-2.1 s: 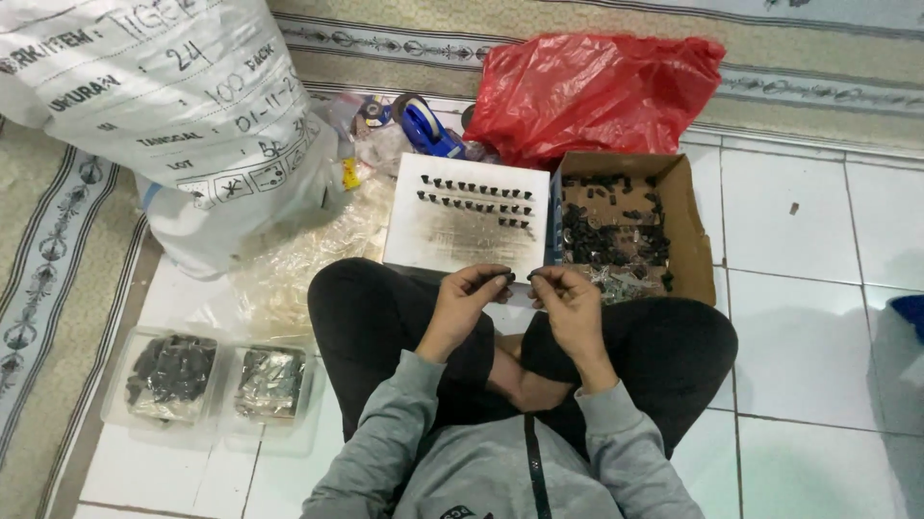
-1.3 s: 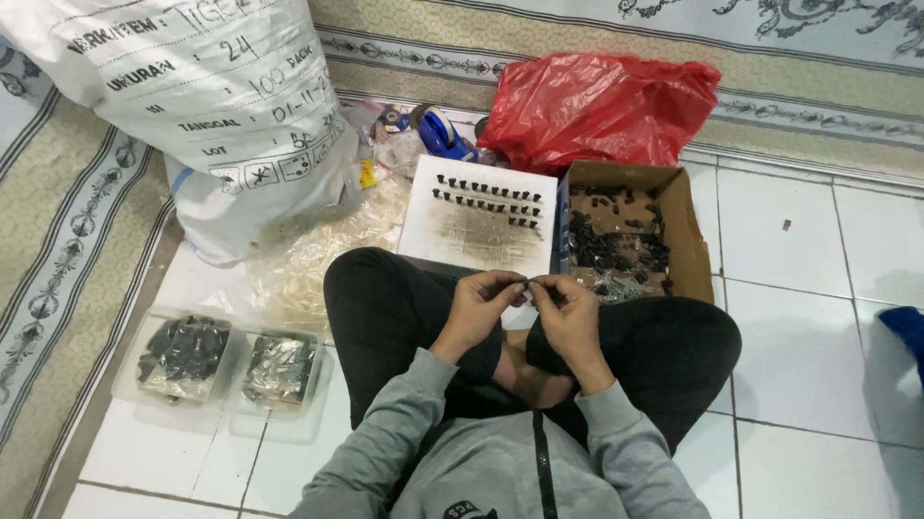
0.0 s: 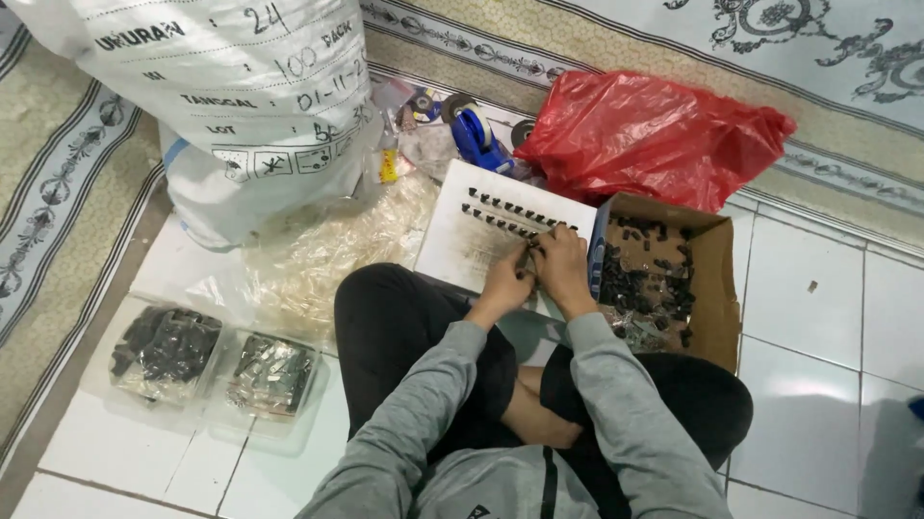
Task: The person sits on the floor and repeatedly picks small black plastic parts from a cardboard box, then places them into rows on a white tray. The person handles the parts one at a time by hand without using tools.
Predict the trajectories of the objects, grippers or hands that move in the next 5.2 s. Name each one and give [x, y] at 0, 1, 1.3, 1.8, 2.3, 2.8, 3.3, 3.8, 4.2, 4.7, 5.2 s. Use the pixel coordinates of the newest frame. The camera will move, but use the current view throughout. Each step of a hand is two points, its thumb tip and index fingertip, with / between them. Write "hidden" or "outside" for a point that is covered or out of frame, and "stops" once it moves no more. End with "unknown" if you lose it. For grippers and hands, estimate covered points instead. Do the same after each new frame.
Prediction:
small black plastic part: hidden hidden hidden hidden hidden hidden hidden hidden hidden [587, 299] [535, 318]
left hand: [532, 273]/[526, 242] [619, 279]/[615, 283] [618, 271]/[614, 278] [619, 266]/[613, 273] [620, 265]/[614, 274] [637, 279]/[632, 272] [645, 281]/[635, 274] [630, 279]/[629, 287] [638, 277]/[632, 276] [569, 298]/[570, 287] [527, 319]/[530, 306]
right hand: [534, 253]/[537, 246] [641, 306]/[651, 294] [641, 297]/[640, 285] [654, 286]/[653, 283] [645, 291]/[637, 292] [637, 298]/[628, 296] [633, 281]/[628, 291] [630, 287]/[624, 298] [643, 291]/[641, 296] [606, 304]/[596, 307] [548, 321]/[545, 323]

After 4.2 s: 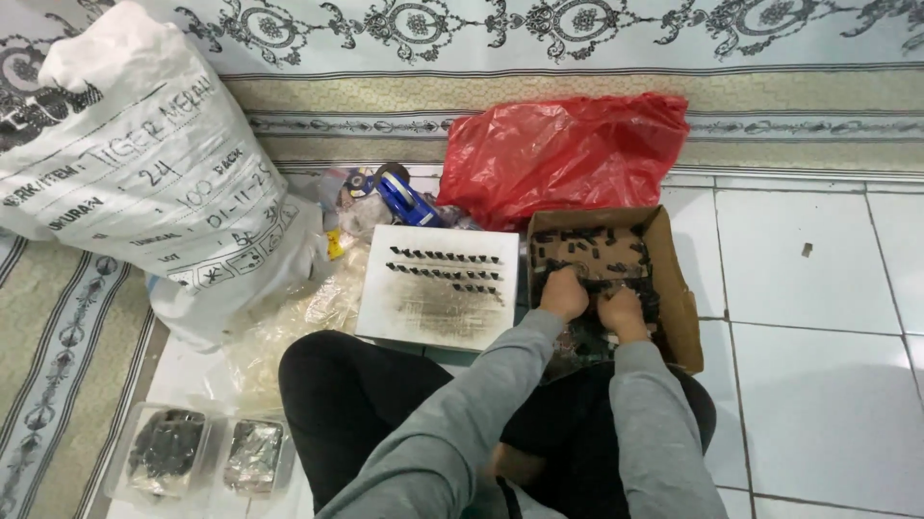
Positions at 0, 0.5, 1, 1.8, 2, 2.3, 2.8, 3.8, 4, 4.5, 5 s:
small black plastic part: hidden [493, 325] [421, 358] [423, 336] [434, 302] [441, 287] stops
left hand: [579, 287]/[577, 287] [458, 330]/[463, 318] [410, 359]/[415, 346] [414, 341]/[419, 329] [411, 329]/[411, 305] [423, 321]/[420, 294] [422, 322]/[418, 293] [556, 286]/[555, 294] [558, 283]/[554, 294] [559, 276]/[557, 289] [568, 295]/[571, 300]
right hand: [600, 298]/[606, 303] [498, 327]/[493, 332] [422, 357]/[421, 359] [420, 339]/[421, 335] [430, 304]/[432, 299] [443, 293]/[445, 289] [444, 295]/[443, 284] [587, 302]/[579, 288] [589, 304]/[584, 290] [588, 304]/[591, 300] [586, 303]/[587, 302]

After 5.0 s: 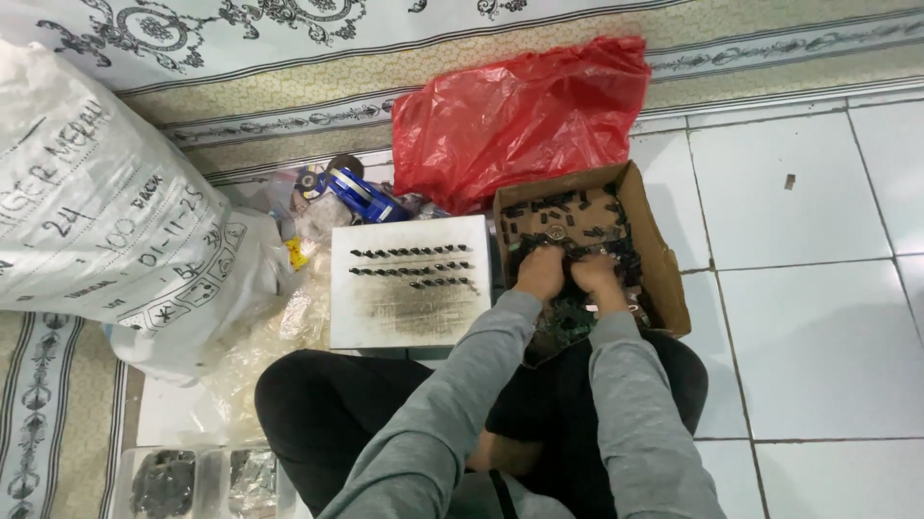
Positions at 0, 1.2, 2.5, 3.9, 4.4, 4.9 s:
small black plastic part: hidden [495, 300] [405, 321] [400, 284] stops
left hand: [553, 267]/[556, 271] [446, 317]/[451, 302] [400, 330]/[399, 317] [397, 316]/[400, 295] [547, 266]/[550, 268] [550, 263]/[550, 272]
right hand: [574, 269]/[575, 267] [493, 306]/[489, 305] [406, 327]/[410, 320] [511, 256]/[517, 246] [587, 277]/[582, 266] [576, 276]/[572, 273]

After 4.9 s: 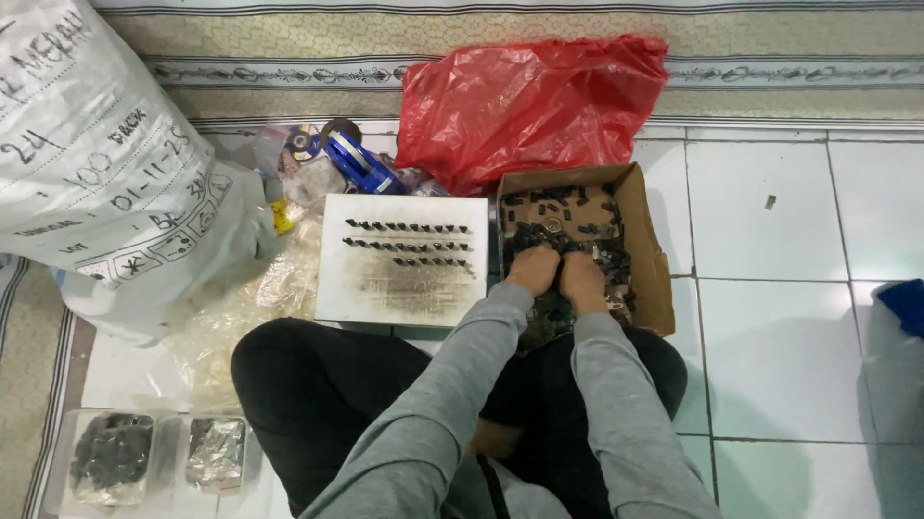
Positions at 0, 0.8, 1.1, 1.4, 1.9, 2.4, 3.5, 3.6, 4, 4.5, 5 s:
small black plastic part: hidden hidden hidden hidden hidden hidden hidden hidden [469, 302] [387, 327] [386, 334]
left hand: [549, 259]/[547, 267] [559, 250]/[555, 248] [555, 255]/[554, 248] [520, 278]/[523, 272] [522, 302]/[524, 291] [546, 267]/[549, 275] [547, 268]/[545, 277] [549, 269]/[547, 271] [427, 309]/[432, 291] [377, 336]/[380, 316] [380, 337]/[382, 320]
right hand: [570, 273]/[566, 271] [576, 261]/[569, 253] [574, 249]/[573, 250] [563, 273]/[557, 279] [547, 292]/[546, 289] [563, 268]/[565, 263] [563, 271]/[565, 271] [565, 269]/[565, 266] [475, 302]/[472, 302] [394, 328]/[395, 327] [393, 333]/[394, 333]

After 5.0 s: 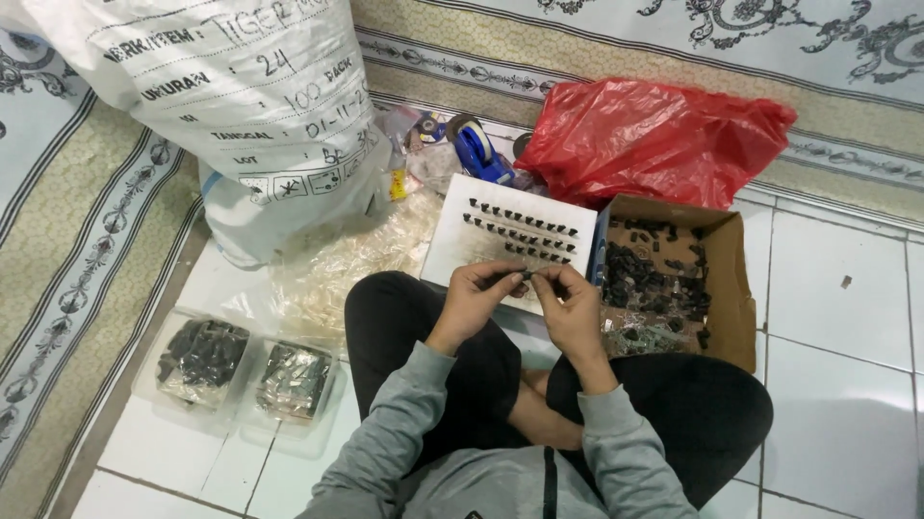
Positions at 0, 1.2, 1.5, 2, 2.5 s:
small black plastic part: [527, 274] [501, 246] [498, 237] stops
left hand: [521, 275]/[524, 262] [495, 273]/[492, 247] [506, 274]/[498, 241] [501, 276]/[491, 246] [606, 304]/[612, 291]
right hand: [533, 274]/[532, 275] [503, 248]/[508, 246] [499, 247]/[504, 244] [504, 251]/[509, 240] [654, 261]/[656, 268]

